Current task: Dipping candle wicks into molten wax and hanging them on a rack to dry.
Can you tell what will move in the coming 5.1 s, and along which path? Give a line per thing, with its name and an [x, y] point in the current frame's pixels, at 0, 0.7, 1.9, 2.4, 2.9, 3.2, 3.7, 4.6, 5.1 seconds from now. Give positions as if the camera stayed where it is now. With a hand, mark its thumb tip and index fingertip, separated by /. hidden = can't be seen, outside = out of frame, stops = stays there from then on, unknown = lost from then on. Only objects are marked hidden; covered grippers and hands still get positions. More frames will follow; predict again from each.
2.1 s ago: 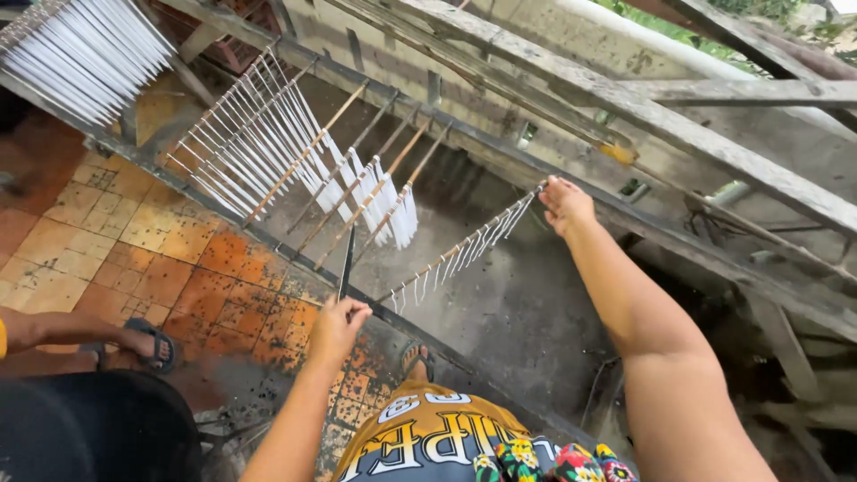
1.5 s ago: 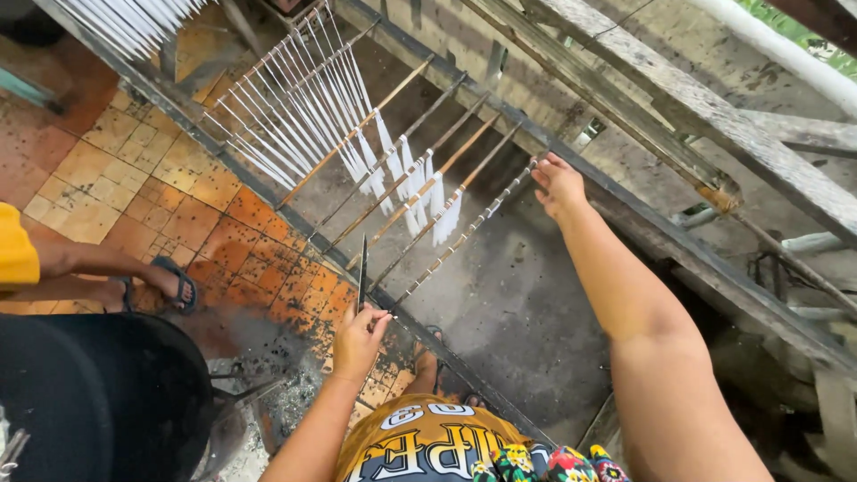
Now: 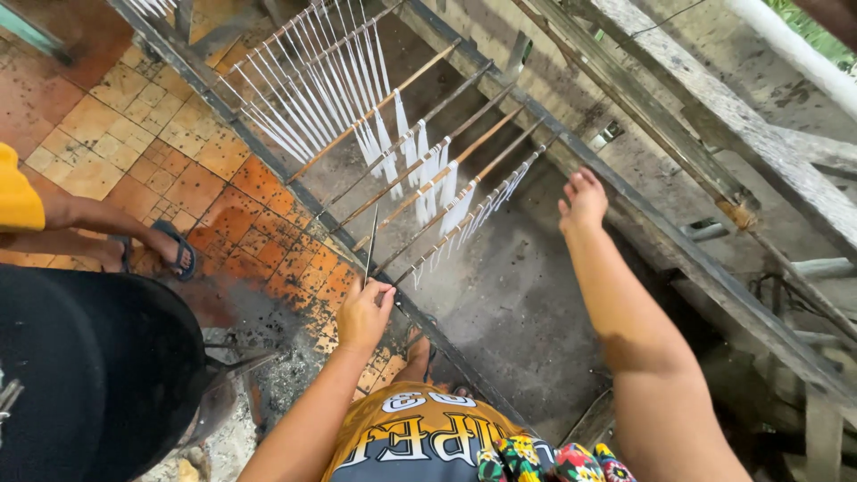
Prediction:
knife with black handle: [371, 252] [504, 374] [555, 357] [588, 376] [664, 429] outside [679, 468] [671, 389] [659, 395]
stick with white candles: [374, 111] [374, 111] [394, 104] outside outside outside outside outside outside
stick with white candles: [398, 143] [398, 143] [398, 143] [398, 143] [398, 143] [398, 143] [398, 143] [398, 143] [413, 43]
left hand: [394, 290]/[389, 289] [487, 433]/[489, 422] [318, 159]/[315, 164] outside outside outside outside [376, 195]/[365, 181] [318, 126]/[318, 139]
right hand: [574, 172]/[582, 166] [496, 405]/[478, 384] [544, 359]/[542, 345] [578, 378]/[574, 362] [650, 426]/[650, 409] [671, 475]/[670, 458] [642, 464]/[643, 446] [656, 388]/[652, 372] [644, 393]/[639, 377]

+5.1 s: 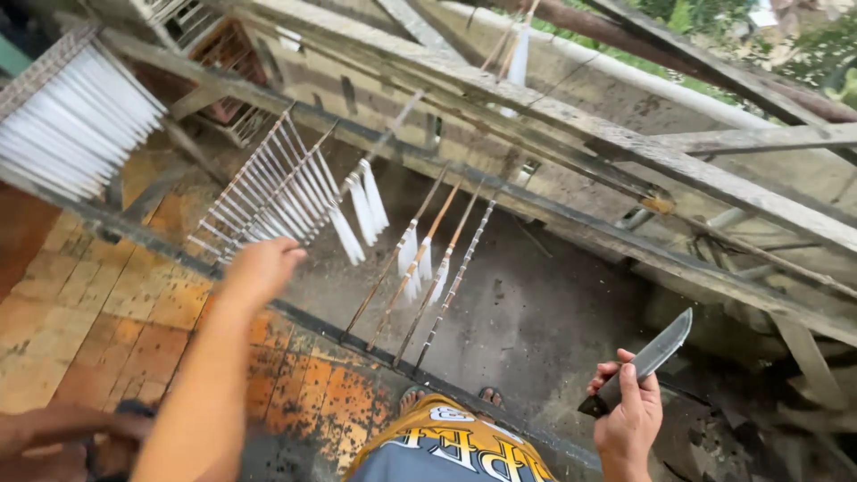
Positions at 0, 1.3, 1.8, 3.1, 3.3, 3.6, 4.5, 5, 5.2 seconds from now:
knife with black handle: [640, 363] [685, 428] [674, 419] [659, 395] [661, 394] [665, 403] [641, 397] [616, 359] [593, 353]
stick with white candles: [359, 170] [542, 35] [520, 59] stops
stick with white candles: [400, 245] hidden hidden [389, 15] outside outside [539, 58] [532, 65] [532, 65]
left hand: [304, 253]/[304, 262] [528, 57]/[519, 59] [502, 68]/[498, 70] [348, 71]/[339, 101] outside outside/[528, 9] [522, 64]/[514, 74] [394, 286]/[381, 277] [390, 309]/[377, 315]
right hand: [630, 366]/[621, 355] [658, 433]/[652, 419] [659, 422]/[653, 409] [650, 396]/[640, 384] [651, 398]/[642, 385] [654, 405]/[646, 392] [630, 401]/[624, 389] [609, 368]/[599, 356] [586, 361]/[576, 351]

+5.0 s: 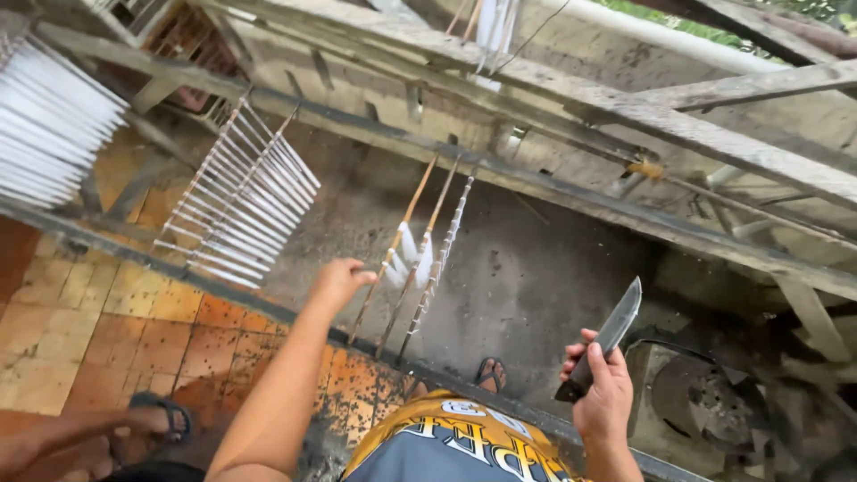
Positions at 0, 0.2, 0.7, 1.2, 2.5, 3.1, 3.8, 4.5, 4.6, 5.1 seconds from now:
knife with black handle: [603, 339] [577, 336] [581, 338] [612, 356] [653, 381] [508, 268] [462, 185] [737, 102] [768, 156] [713, 329]
stick with white candles: [394, 248] [399, 238] [368, 171] [635, 5] [527, 16] [525, 25] stops
stick with white candles: [419, 256] [419, 256] [419, 256] [419, 256] [419, 256] [419, 256] [402, 208] outside outside outside
left hand: [375, 276]/[363, 267] [374, 300]/[362, 306] [268, 266]/[278, 271] [494, 100]/[507, 117] [537, 58]/[516, 45] [382, 272]/[380, 266] [348, 296]/[346, 296] [484, 117]/[507, 110] [551, 81]/[568, 73] [583, 23]/[582, 17]
right hand: [595, 348]/[586, 337] [571, 344]/[561, 333] [573, 347]/[564, 335] [605, 360]/[595, 347] [637, 385]/[631, 372] [500, 279]/[496, 268] [437, 185]/[445, 180] [739, 80]/[737, 66] [768, 141]/[770, 127] [703, 324]/[704, 307]

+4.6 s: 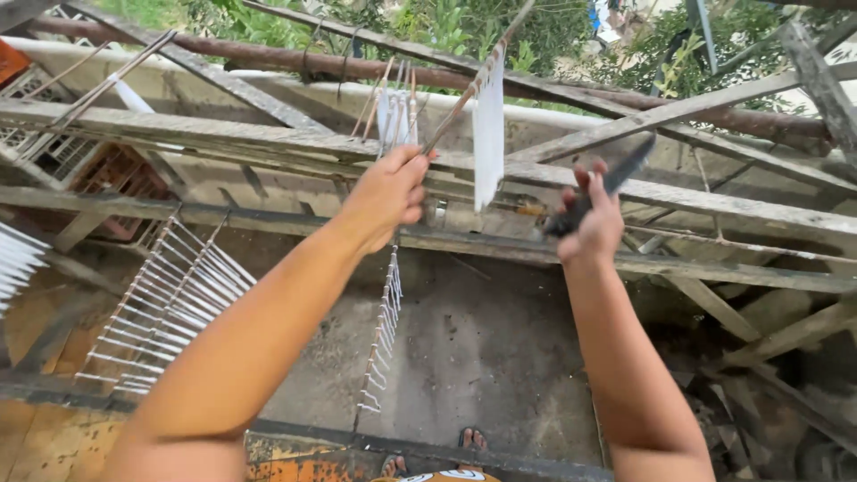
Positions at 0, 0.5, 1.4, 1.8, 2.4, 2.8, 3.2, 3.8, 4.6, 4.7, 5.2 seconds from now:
knife with black handle: [603, 185] [625, 331] [603, 353] [595, 354] [529, 338] [483, 348] [477, 356] [464, 364] [446, 364] stops
stick with thin wicks: [382, 324] [382, 324] [382, 324] [382, 324] [382, 324] [390, 322] [370, 314] [314, 316] [277, 304] stops
stick with white candles: [482, 78] [463, 68] [430, 110] [432, 129] [432, 129] [432, 129] [432, 129] hidden hidden hidden hidden
left hand: [421, 159]/[434, 152] [454, 115]/[453, 112] [449, 161]/[443, 148] [453, 171]/[422, 150] [354, 367]/[352, 363] [375, 417]/[366, 413] [343, 416]/[340, 413] [282, 416]/[279, 413] [248, 401]/[246, 400] stops
right hand: [597, 175]/[596, 165] [615, 328]/[613, 314] [595, 349]/[592, 338] [587, 352]/[583, 339] [521, 343]/[518, 329] [474, 353]/[471, 340] [467, 360]/[463, 347] [454, 370]/[452, 356] [435, 370]/[435, 356] stops

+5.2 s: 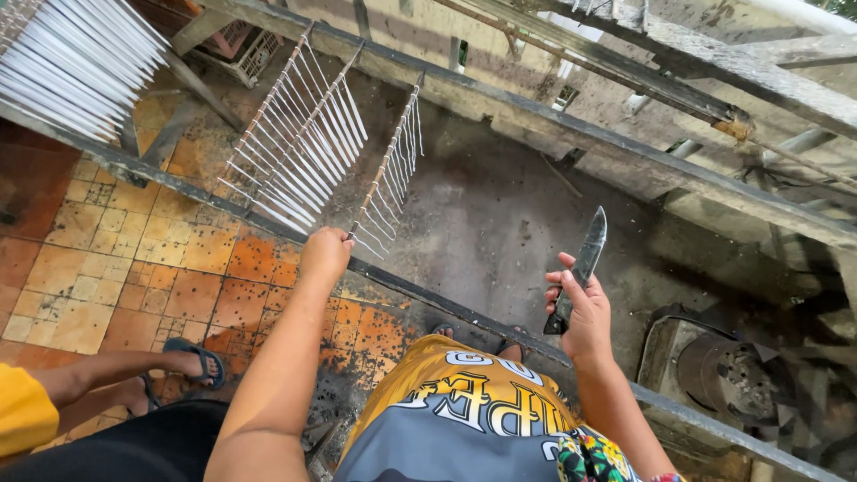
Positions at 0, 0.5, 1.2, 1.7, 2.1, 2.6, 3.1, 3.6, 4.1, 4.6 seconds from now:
knife with black handle: [578, 269] [575, 268] [578, 272] [585, 275] [602, 284] [627, 349] [608, 338] [598, 318] [463, 457] [440, 433]
left hand: [351, 246]/[348, 245] [349, 245]/[346, 244] [352, 246]/[347, 242] [339, 242]/[332, 242] [325, 254]/[323, 253] [345, 238]/[338, 239] [347, 244]/[343, 245] [395, 311]/[395, 308] outside outside
right hand: [565, 273]/[565, 259] [563, 272]/[562, 258] [565, 276]/[565, 261] [588, 277]/[571, 264] [597, 291]/[584, 274] [613, 359]/[601, 339] [595, 348]/[584, 328] [597, 330]/[579, 311] outside/[457, 476] [438, 461]/[433, 462]

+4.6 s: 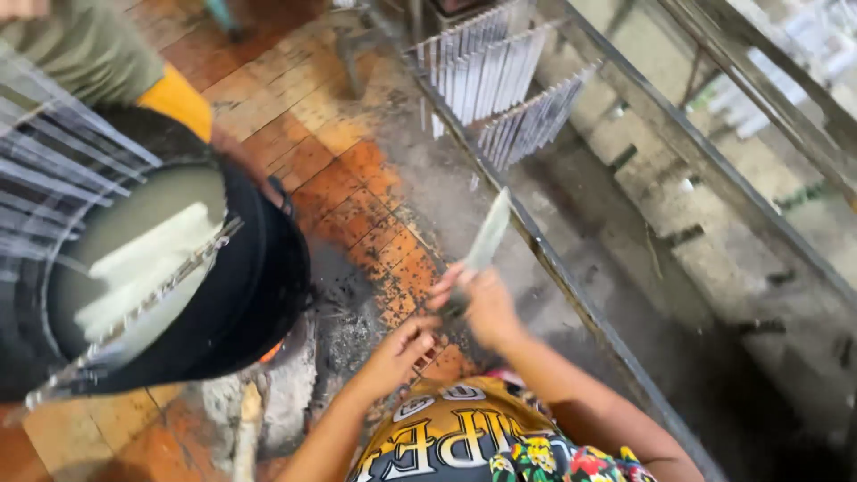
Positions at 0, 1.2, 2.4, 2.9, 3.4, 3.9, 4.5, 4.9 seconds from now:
knife with black handle: [478, 252] [552, 154] [425, 192] [249, 402] [174, 349] outside outside outside
bundle of sticks with wicks: [141, 308] [141, 308] [141, 308] [141, 308] [141, 308] [160, 286] [39, 274] outside
left hand: [429, 333]/[435, 318] [461, 183]/[460, 189] [359, 300]/[364, 292] [269, 417]/[268, 414] [189, 400]/[189, 369] [36, 369]/[37, 376] outside outside
right hand: [464, 270]/[458, 272] [559, 170]/[553, 158] [432, 234]/[435, 228] [263, 403]/[270, 392] [258, 326]/[242, 306] [240, 195]/[256, 205] [164, 155]/[176, 170] outside/[25, 99]

